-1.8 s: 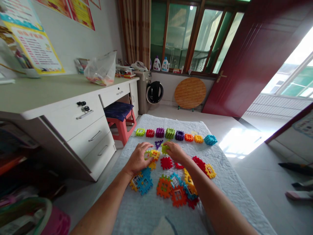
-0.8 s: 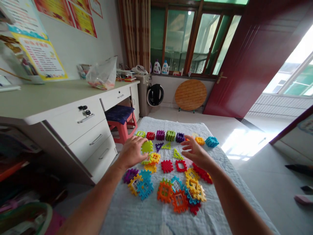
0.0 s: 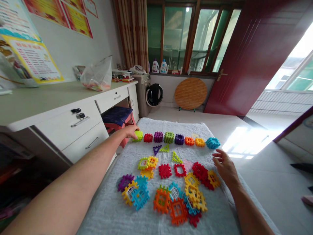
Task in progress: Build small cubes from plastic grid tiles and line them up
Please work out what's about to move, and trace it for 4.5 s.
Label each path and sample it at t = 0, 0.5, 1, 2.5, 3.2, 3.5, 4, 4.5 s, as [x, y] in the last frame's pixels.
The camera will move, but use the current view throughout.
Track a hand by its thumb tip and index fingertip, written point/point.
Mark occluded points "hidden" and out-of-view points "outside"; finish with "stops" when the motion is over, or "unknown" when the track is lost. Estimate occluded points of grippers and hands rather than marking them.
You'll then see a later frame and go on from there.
lime window tile: [143, 163] [143, 163] [142, 163] [139, 134] stops
red window tile: [199, 168] [199, 168] [199, 168] [199, 168] [199, 168] [199, 169] [202, 169] [208, 159]
left hand: [135, 138]/[140, 132] [135, 140]/[140, 129] [140, 170]/[149, 158] [136, 138]/[141, 130] [149, 174]/[155, 160] [154, 168]/[156, 160] [152, 167]/[155, 158] [150, 165]/[153, 157]
right hand: [213, 157]/[215, 151] [213, 157]/[214, 151] [211, 159]/[212, 151] [212, 159]/[212, 152] [207, 164]/[205, 163] [200, 176]/[200, 166] [200, 168]/[198, 165] [210, 159]/[208, 153]

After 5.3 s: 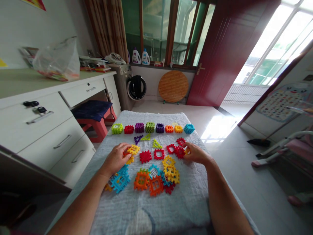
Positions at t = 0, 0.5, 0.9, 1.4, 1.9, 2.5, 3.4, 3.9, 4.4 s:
red window tile: [181, 142] [181, 142] [181, 142] [181, 141] [180, 138] [160, 150] [159, 150] [136, 130] [129, 126]
red square tile: [179, 152] [179, 152] [182, 148] [183, 140] [180, 137] [160, 148] [159, 148] [135, 129] [129, 124]
left hand: [130, 153]/[132, 147] [131, 154]/[132, 148] [131, 153]/[132, 147] [131, 154]/[133, 148] [130, 153]/[132, 148] [163, 158]/[161, 147] [158, 155]/[163, 145] [137, 136]/[139, 128] [128, 132]/[130, 124]
right hand: [186, 156]/[182, 149] [186, 158]/[186, 150] [182, 153]/[182, 147] [179, 142]/[185, 142] [178, 141]/[182, 136] [161, 157]/[160, 140] [160, 155]/[159, 146] [165, 150]/[164, 138] [170, 147]/[168, 141]

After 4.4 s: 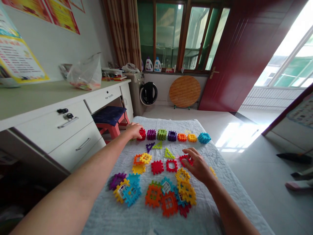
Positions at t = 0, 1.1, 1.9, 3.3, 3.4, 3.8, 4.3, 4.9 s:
red frame tile: [185, 160] [185, 160] [185, 160] [187, 157] [187, 157] [187, 156] [188, 155] [178, 157]
red frame tile: [198, 166] [198, 166] [195, 160] [189, 156] [189, 155] [188, 155] [189, 154] [179, 156]
left hand: [141, 139]/[143, 131] [144, 152]/[146, 142] [138, 157]/[140, 153] [138, 157]/[140, 154] [138, 157]/[139, 154] [138, 157]/[139, 153] [138, 158]/[140, 154] [161, 169]/[166, 156]
right hand: [184, 160]/[182, 153] [201, 155]/[198, 153] [191, 161]/[189, 154] [190, 153]/[188, 150] [188, 155]/[189, 148] [188, 159]/[188, 148] [186, 158]/[189, 148] [180, 163]/[179, 147]

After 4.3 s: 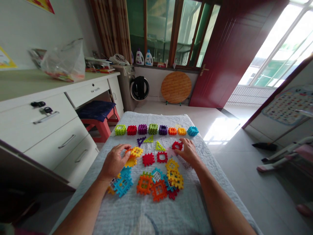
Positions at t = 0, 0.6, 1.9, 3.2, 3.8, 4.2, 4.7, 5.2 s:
red frame tile: [178, 147] [168, 148] [165, 150] [132, 127] hidden hidden hidden hidden
red frame tile: [178, 146] [168, 147] [165, 148] [132, 125] stops
yellow window tile: [137, 151] [137, 151] [137, 151] [137, 151] [137, 151] [138, 153] [146, 151] [148, 154]
left hand: [129, 151]/[131, 148] [151, 160]/[156, 148] [163, 157]/[164, 147] [128, 131]/[132, 126] [132, 135]/[136, 131] [137, 157]/[140, 150] [142, 154]/[148, 149] [131, 165]/[137, 151]
right hand: [176, 150]/[179, 140] [170, 154]/[169, 139] [165, 157]/[163, 145] [173, 150]/[173, 138] [173, 151]/[172, 140] [173, 152]/[172, 143] [181, 147]/[178, 140] [177, 149]/[174, 144]

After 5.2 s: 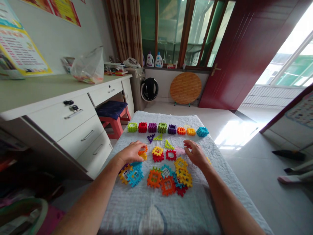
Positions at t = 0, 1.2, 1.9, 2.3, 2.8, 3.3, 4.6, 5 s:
yellow window tile: [157, 151] [157, 151] [157, 151] [157, 151] [159, 151] [164, 150] [172, 156] [172, 156]
yellow solid square tile: [144, 157] [145, 155] [162, 150] [176, 147] [183, 148] [184, 147] [172, 154] [172, 154]
orange frame tile: [143, 151] [139, 143] [139, 144] [139, 144] [139, 144] [139, 144] [142, 145] [142, 145]
left hand: [142, 160]/[147, 147] [145, 161]/[145, 153] [162, 155]/[162, 143] [166, 153]/[166, 140] [160, 154]/[157, 150] [164, 155]/[166, 144] [147, 145]/[149, 139] [147, 145]/[149, 140]
right hand: [186, 148]/[183, 143] [186, 149]/[182, 144] [177, 154]/[177, 144] [174, 154]/[175, 144] [182, 152]/[184, 146] [182, 151]/[183, 143] [172, 162]/[171, 151] [172, 163]/[171, 152]

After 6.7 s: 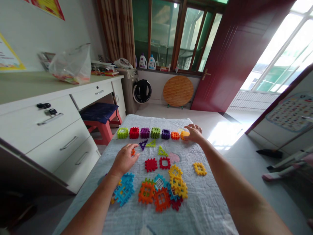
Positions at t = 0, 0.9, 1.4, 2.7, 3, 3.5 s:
orange frame tile: [133, 151] [134, 160] [138, 160] hidden hidden hidden
purple triangle tile: [143, 144] [142, 145] [144, 155] [141, 155] stops
lime triangle tile: [152, 144] [148, 151] [153, 153] stops
yellow lattice tile: [179, 185] [179, 185] [179, 185] [180, 161] [180, 151] [184, 159]
yellow frame tile: [176, 172] [176, 172] [176, 172] [174, 161] stops
yellow grid tile: [183, 192] [183, 192] [183, 192] [183, 175] stops
left hand: [137, 153]/[139, 146] [131, 152]/[137, 150] [145, 161]/[146, 152] [141, 159]/[144, 154] stops
right hand: [185, 137]/[184, 128] [149, 150]/[143, 145] [168, 148]/[160, 146] [180, 165]/[174, 159] [185, 153]/[181, 153] [186, 163]/[182, 157]

